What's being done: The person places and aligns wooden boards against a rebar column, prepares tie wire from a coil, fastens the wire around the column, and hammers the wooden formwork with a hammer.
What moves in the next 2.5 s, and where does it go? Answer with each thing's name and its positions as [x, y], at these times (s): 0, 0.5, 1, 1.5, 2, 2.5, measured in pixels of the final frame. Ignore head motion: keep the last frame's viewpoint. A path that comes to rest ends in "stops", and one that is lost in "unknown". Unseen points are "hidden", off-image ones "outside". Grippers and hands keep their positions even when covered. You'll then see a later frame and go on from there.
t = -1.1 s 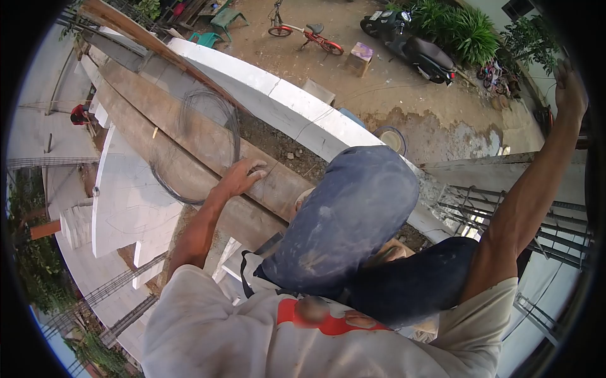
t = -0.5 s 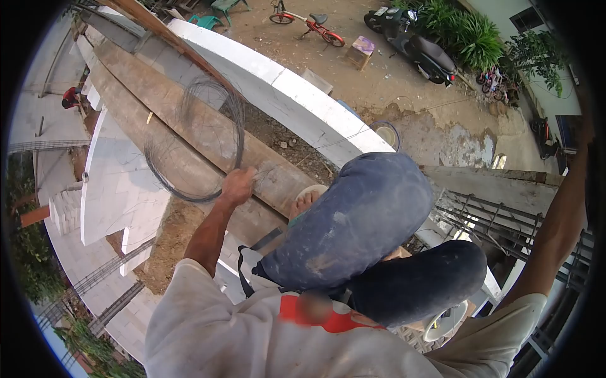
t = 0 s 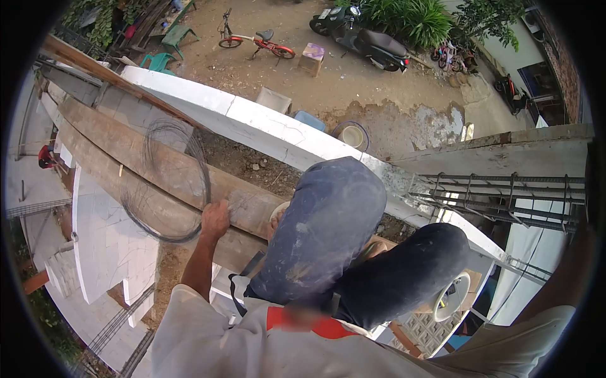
short piece of thin tie wire: hidden hidden hidden [478, 155] [464, 153] [437, 144]

